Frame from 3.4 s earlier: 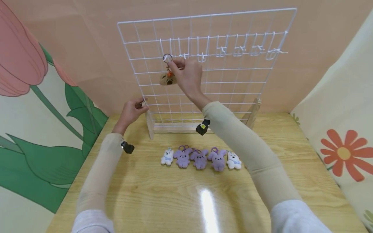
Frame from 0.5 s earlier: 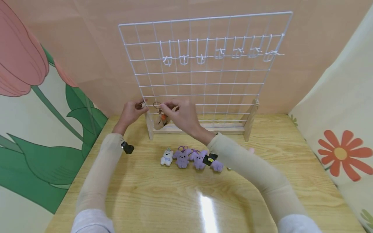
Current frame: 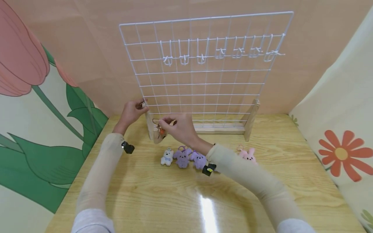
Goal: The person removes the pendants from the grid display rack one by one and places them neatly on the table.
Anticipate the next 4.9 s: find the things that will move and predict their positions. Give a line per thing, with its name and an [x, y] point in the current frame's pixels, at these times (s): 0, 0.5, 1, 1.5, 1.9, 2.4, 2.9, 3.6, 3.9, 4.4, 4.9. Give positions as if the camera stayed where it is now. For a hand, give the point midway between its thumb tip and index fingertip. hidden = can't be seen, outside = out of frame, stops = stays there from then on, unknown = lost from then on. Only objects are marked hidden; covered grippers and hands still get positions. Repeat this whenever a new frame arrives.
brown capybara plush keychain: [159, 135] [155, 146] [151, 157] [148, 167] [149, 166] [150, 163] [150, 158] stops
right hand: [166, 121] [162, 134] [157, 146] [154, 156] [155, 156] [157, 150] [161, 148] [162, 148] [162, 148] [167, 142] [184, 132]

